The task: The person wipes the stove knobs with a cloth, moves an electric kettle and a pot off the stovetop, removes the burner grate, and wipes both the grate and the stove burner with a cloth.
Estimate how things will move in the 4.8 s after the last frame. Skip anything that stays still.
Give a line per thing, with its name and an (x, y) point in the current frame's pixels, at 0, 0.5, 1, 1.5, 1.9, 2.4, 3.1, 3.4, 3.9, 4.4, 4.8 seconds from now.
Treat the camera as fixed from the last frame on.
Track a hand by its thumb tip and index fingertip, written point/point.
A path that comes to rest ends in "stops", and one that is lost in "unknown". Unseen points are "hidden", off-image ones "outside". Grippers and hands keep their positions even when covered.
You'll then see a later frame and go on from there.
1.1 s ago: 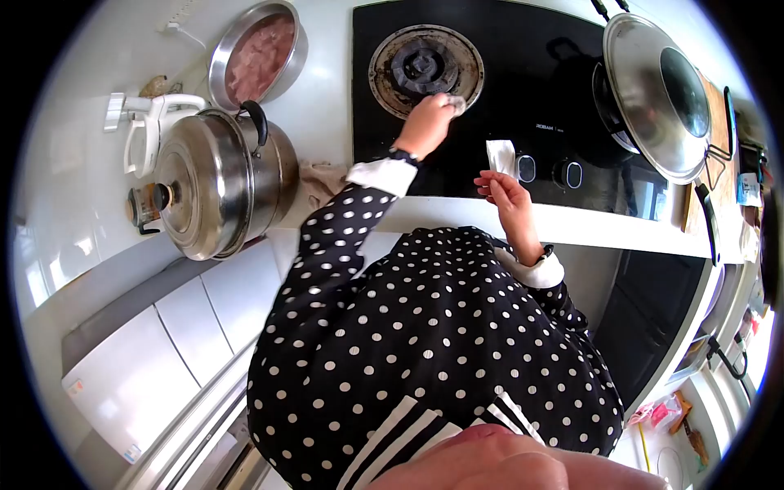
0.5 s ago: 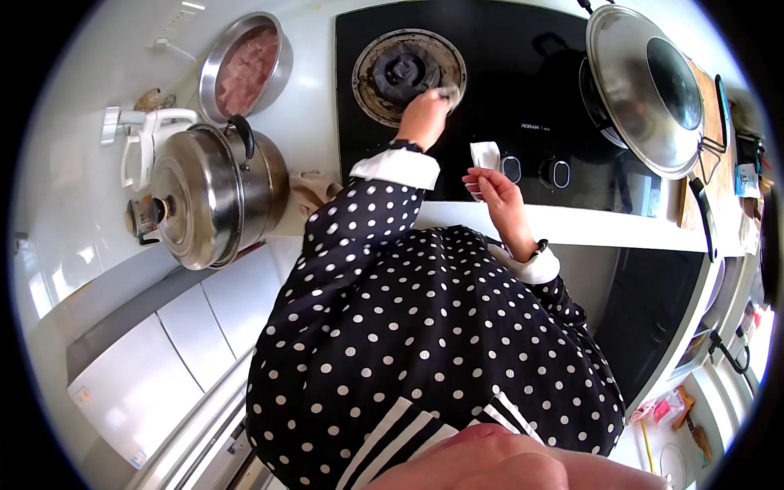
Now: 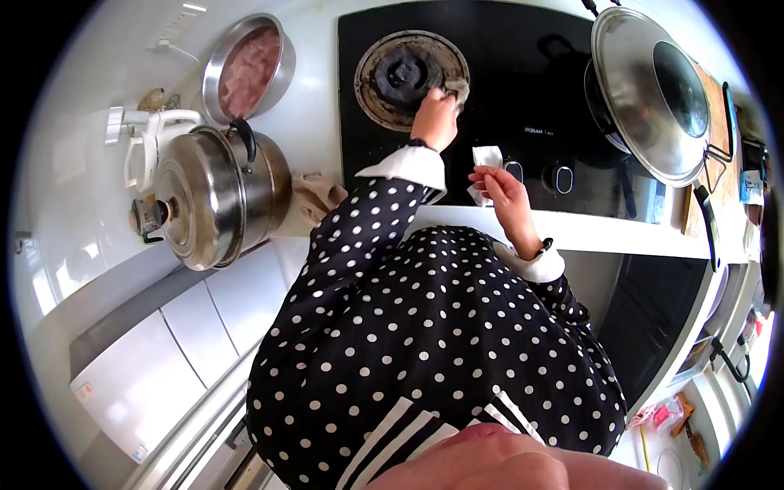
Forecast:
crumpled soiled wiping cloth: (457, 92) (464, 75) (454, 109) (470, 90) (416, 123) (421, 119) (376, 101) (370, 89) (400, 36) (379, 107) (397, 116)
left hand: (457, 110)/(454, 100) (468, 87)/(464, 81) (451, 114)/(452, 105) (462, 99)/(466, 87) (414, 130)/(422, 120) (416, 130)/(422, 118) (373, 109)/(376, 93) (370, 103)/(375, 88) (380, 51)/(398, 43) (385, 115)/(379, 104) (382, 133)/(375, 120)
right hand: (486, 176)/(476, 170) (503, 185)/(493, 178) (490, 186)/(479, 180) (510, 185)/(499, 178) (487, 181)/(475, 174) (485, 180)/(474, 174) (478, 179)/(467, 172) unknown

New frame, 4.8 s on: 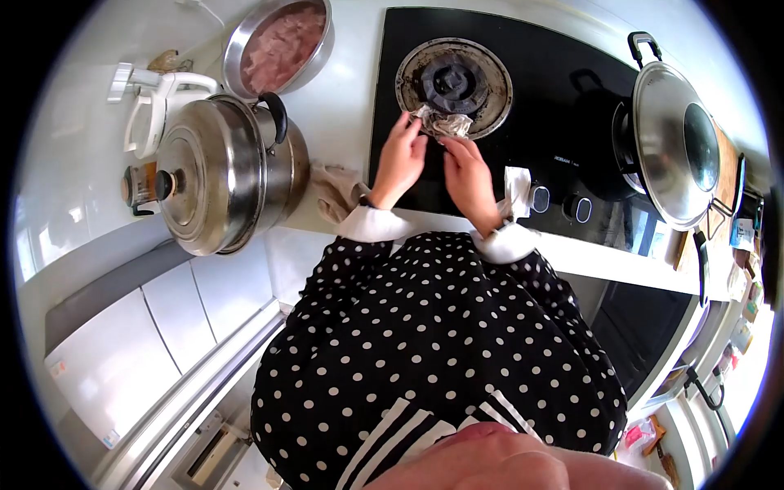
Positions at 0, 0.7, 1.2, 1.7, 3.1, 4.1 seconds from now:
crumpled soiled wiping cloth: (443, 124) (481, 121) (439, 119) (475, 120) (486, 117) (450, 41)
left hand: (424, 138)/(417, 122) (402, 185)/(402, 164) (398, 189)/(400, 170) (408, 187)/(412, 172) (430, 162)/(431, 154) (428, 193)/(430, 183)
right hand: (447, 155)/(445, 139) (459, 138)/(461, 122) (432, 140)/(435, 122) (467, 141)/(459, 123) (486, 143)/(477, 123) (485, 46)/(463, 50)

